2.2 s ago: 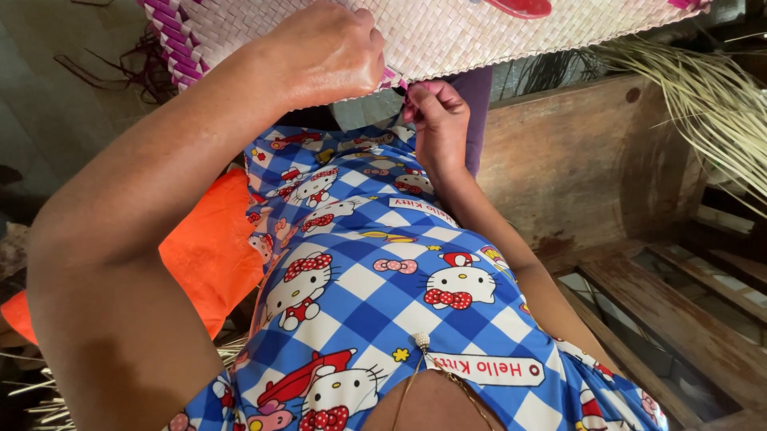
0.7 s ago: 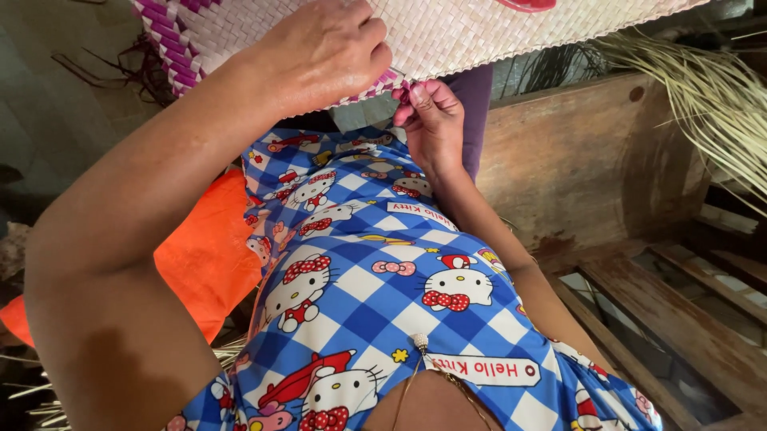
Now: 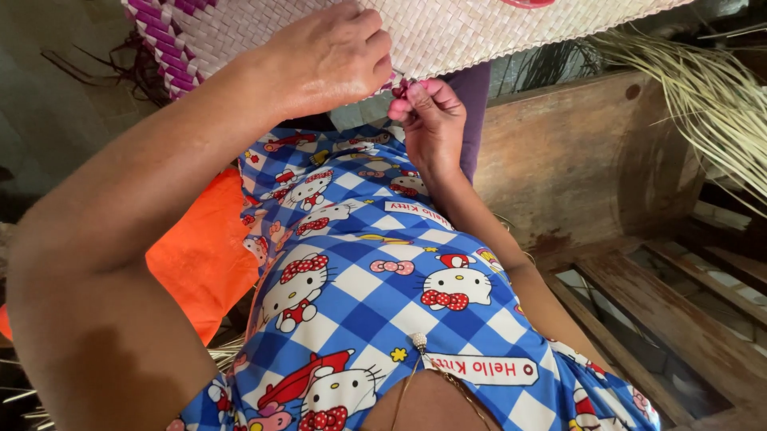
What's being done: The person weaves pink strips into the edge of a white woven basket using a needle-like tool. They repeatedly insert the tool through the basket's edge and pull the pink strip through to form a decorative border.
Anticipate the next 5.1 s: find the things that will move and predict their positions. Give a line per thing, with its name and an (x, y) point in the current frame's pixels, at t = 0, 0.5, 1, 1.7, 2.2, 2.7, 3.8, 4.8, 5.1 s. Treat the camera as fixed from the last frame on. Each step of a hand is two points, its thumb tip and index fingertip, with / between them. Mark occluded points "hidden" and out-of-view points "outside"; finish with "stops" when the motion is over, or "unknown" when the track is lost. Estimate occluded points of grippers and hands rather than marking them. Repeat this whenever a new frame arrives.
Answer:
white woven basket with pink pattern: (417, 24) (416, 24) (413, 26) (404, 28) (404, 27) (398, 26) (395, 25) outside outside
thin metal needle tool: (397, 72) (393, 71) (392, 80) (393, 78) (396, 83) (395, 77) (392, 77) (325, 7) (318, 2)
pink strip: (400, 90) (404, 89) (401, 94) (403, 96) (404, 96) (407, 90) (410, 92) (400, 50) (384, 58)
left hand: (356, 52)/(367, 59) (344, 46)/(366, 46) (340, 52)/(365, 57) (347, 62)/(368, 67) (345, 67)/(366, 68) (341, 65)/(366, 57) (345, 51)/(355, 58) (383, 59)/(385, 51) (388, 58)/(377, 51)
right hand: (413, 90)/(415, 89) (413, 93)/(419, 88) (411, 91)/(418, 95) (415, 95)/(415, 99) (412, 93)/(418, 101) (417, 100)/(423, 86) (421, 82)/(413, 74) (405, 53)/(405, 48) (382, 76)/(395, 59)

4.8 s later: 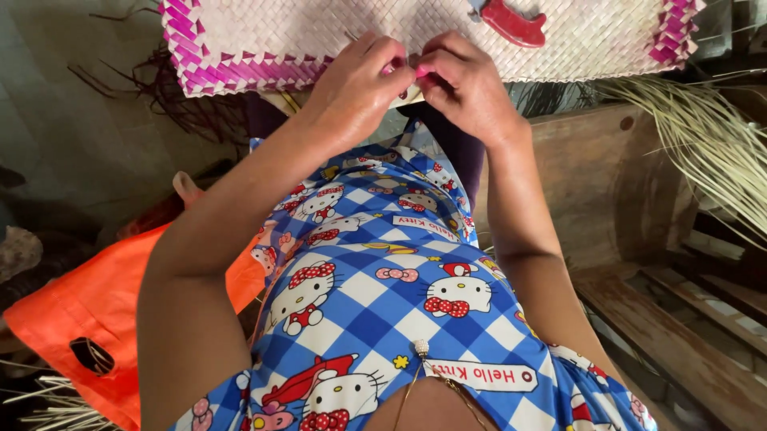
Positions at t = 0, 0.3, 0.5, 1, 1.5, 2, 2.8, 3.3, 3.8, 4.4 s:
thin metal needle tool: (351, 36) (345, 31) (355, 41) (378, 64) (369, 60) (360, 57) (365, 59) stops
pink strip: (416, 74) (402, 81) (402, 91) (397, 91) (401, 92) (390, 95) (387, 94) (388, 91) (383, 86) (392, 87)
left hand: (400, 82)/(403, 75) (404, 82)/(395, 75) (395, 85)/(391, 87) (369, 65)/(375, 54) (394, 81)/(390, 79) (335, 34)/(345, 29) (341, 35)/(343, 39) (339, 34)/(338, 40) (340, 34)/(339, 35) (341, 33)/(331, 38)
right hand: (421, 77)/(420, 73) (398, 97)/(411, 82) (405, 90)/(408, 86) (415, 81)/(404, 71) (402, 74)/(409, 75) (403, 80)/(404, 78) (406, 83)/(400, 84) (389, 109)/(395, 78) (386, 86)/(391, 90) (402, 86)/(399, 87)

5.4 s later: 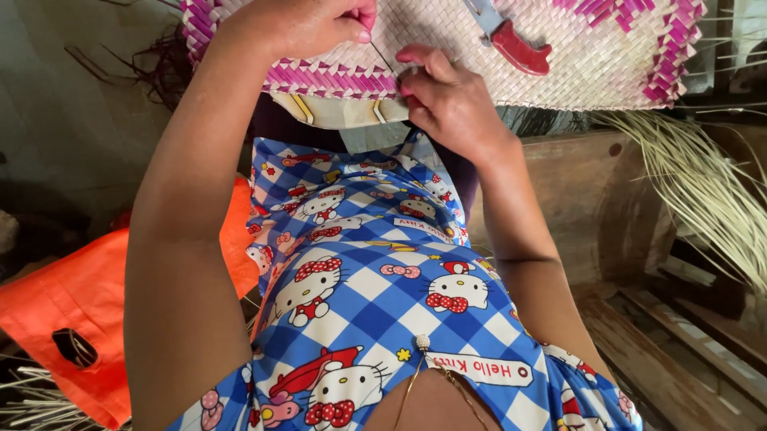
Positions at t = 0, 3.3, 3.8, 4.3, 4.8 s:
right hand: (412, 93)/(413, 97) (402, 100)/(402, 98) (394, 100)/(404, 101) (404, 102)/(409, 104) (405, 99)/(405, 101)

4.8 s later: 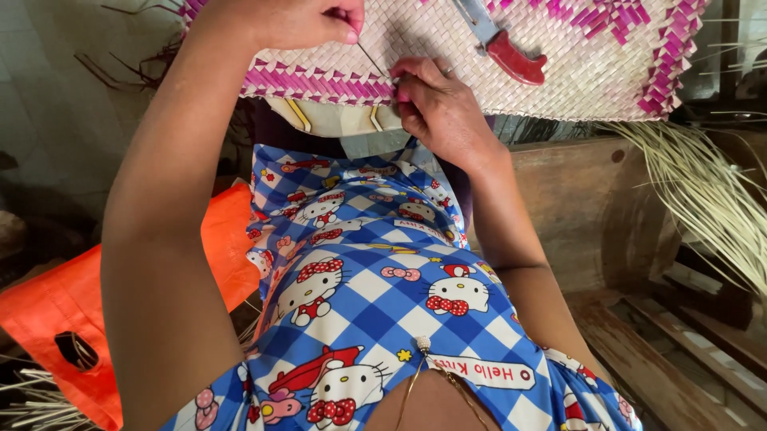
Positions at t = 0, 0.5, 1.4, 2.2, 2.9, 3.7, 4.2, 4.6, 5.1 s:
thin metal needle tool: (372, 60) (368, 54) (376, 69) (379, 72) hidden hidden (388, 104) stops
left hand: (354, 36)/(350, 41) (346, 25)/(350, 33) (359, 49)/(354, 61) (349, 57)/(342, 67) (415, 81)/(414, 79) (358, 105)/(352, 119) (396, 142)/(393, 158) (372, 102)/(382, 93) (375, 76)/(372, 78)
right hand: (402, 101)/(403, 102) (405, 101)/(403, 104) (403, 101)/(405, 103) (398, 103)/(403, 103) (400, 107)/(404, 104) (396, 104)/(400, 104) (398, 103)/(402, 98) (404, 135)/(402, 143) (386, 140)/(383, 145)

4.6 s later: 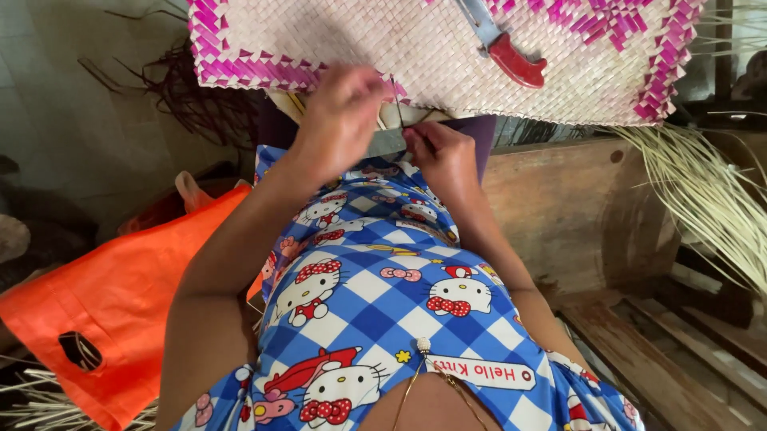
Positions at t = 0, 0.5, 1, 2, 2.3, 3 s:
thin metal needle tool: (397, 103) (391, 103) (394, 97) (394, 94) (394, 95) (405, 18)
pink strip: (403, 96) (403, 96) (399, 99) (402, 110) (403, 110) (385, 73)
left hand: (380, 99)/(390, 90) (382, 74)/(379, 76) (378, 73)/(381, 74) (372, 84)/(381, 74) (381, 77)/(377, 77) (374, 76)/(371, 65)
right hand: (409, 133)/(407, 141) (391, 138)/(389, 143) (406, 125)/(395, 122) (414, 123)/(407, 128) (414, 123)/(409, 124) (391, 50)/(394, 54)

